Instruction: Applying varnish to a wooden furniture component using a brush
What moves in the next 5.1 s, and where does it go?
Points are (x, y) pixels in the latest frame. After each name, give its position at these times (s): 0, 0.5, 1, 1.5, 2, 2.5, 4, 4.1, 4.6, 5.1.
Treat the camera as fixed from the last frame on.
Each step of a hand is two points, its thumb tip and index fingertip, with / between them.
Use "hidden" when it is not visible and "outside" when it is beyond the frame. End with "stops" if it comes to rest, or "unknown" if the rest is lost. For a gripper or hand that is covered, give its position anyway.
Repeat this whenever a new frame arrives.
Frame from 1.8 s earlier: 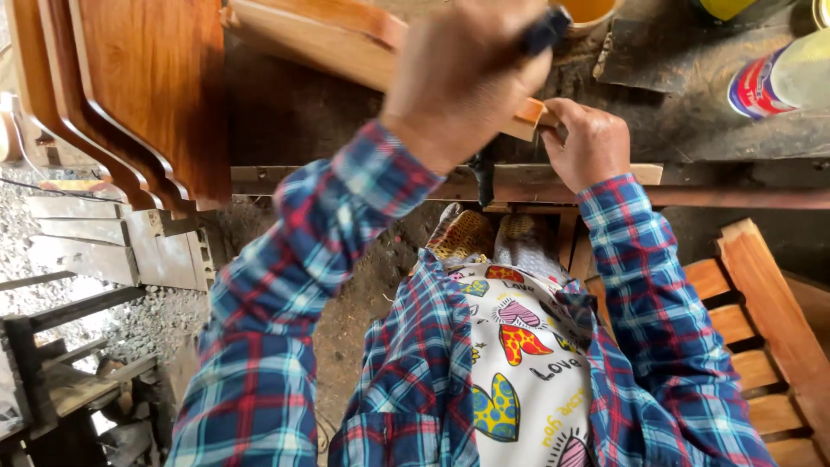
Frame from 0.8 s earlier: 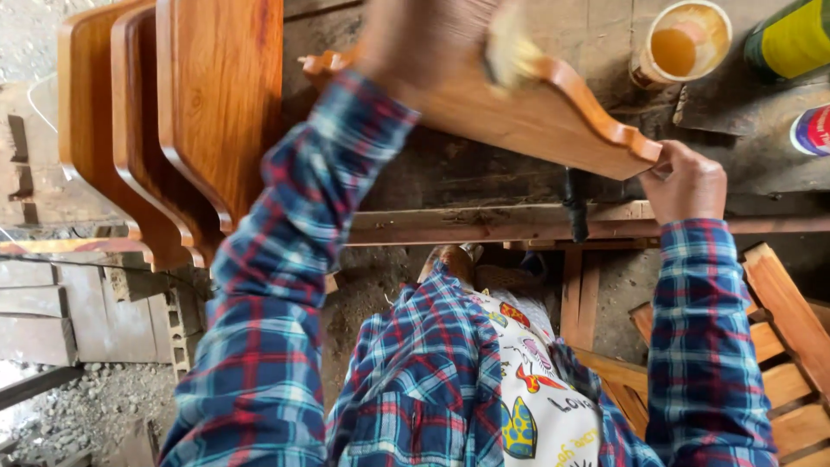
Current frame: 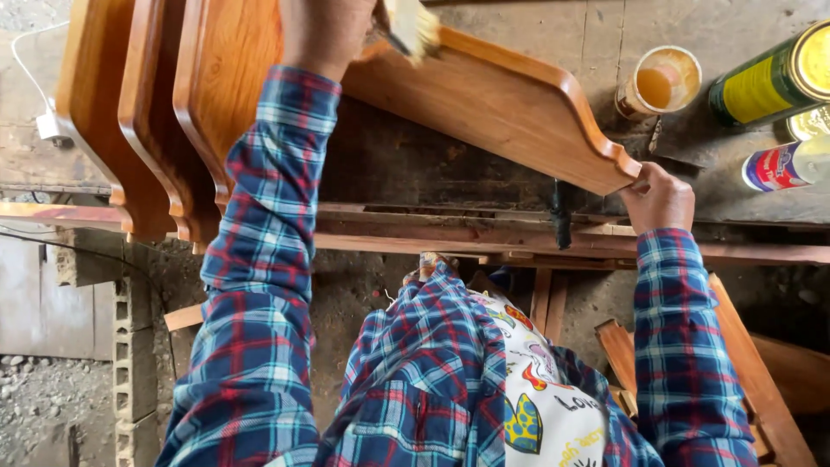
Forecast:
paintbrush with yellow and black handle: (397, 18) (474, 43) (468, 17) (386, 39) (304, 41) (336, 33) (328, 37) (315, 40) (349, 27) (431, 37)
wooden panel with scalloped edge: (480, 104) (500, 125) (497, 122) (503, 122) (499, 122) (498, 119) (494, 117) (494, 119) (498, 114) (496, 124)
left hand: outside/(526, 15) (480, 1)/(474, 7) outside/(430, 11) (359, 0)/(375, 24) (285, 12)/(301, 43) (309, 6)/(320, 22) (266, 112)/(258, 112) (286, 62)/(274, 63) (316, 16)/(301, 22) (439, 10)/(419, 31)

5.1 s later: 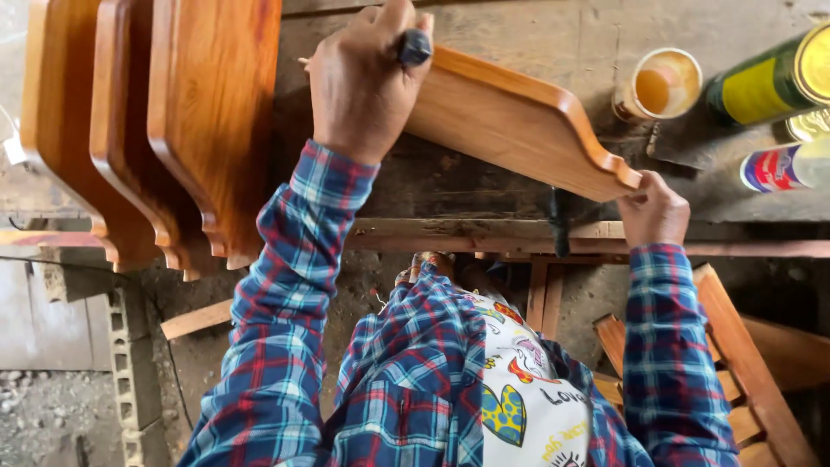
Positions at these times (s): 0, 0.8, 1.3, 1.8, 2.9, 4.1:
paintbrush with yellow and black handle: (415, 48) (647, 109) (666, 135) (706, 155) (646, 132) (352, 56)
wooden panel with scalloped edge: (486, 119) (448, 104) (441, 107) (458, 105) (446, 103) (480, 113)
left hand: (422, 19)/(402, 43) (674, 105)/(685, 105) (690, 128)/(702, 144) (725, 124)/(734, 121) (666, 130)/(666, 143) (302, 38)/(303, 48)
right hand: (622, 193)/(631, 182) (617, 193)/(626, 194) (610, 175)/(622, 191) (619, 185)/(627, 192) stops

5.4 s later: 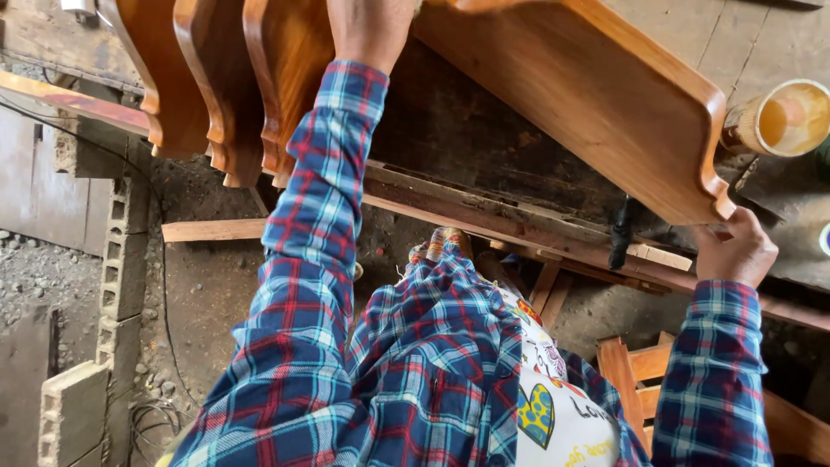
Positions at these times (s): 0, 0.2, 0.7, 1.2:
paintbrush with yellow and black handle: (444, 5) (437, 6) (540, 16) (822, 175)
wooden panel with scalloped edge: (571, 97) (576, 93) (586, 101) (552, 80)
left hand: (468, 0)/(453, 9) (439, 48)/(429, 51) (576, 22)/(569, 16) (820, 166)/outside

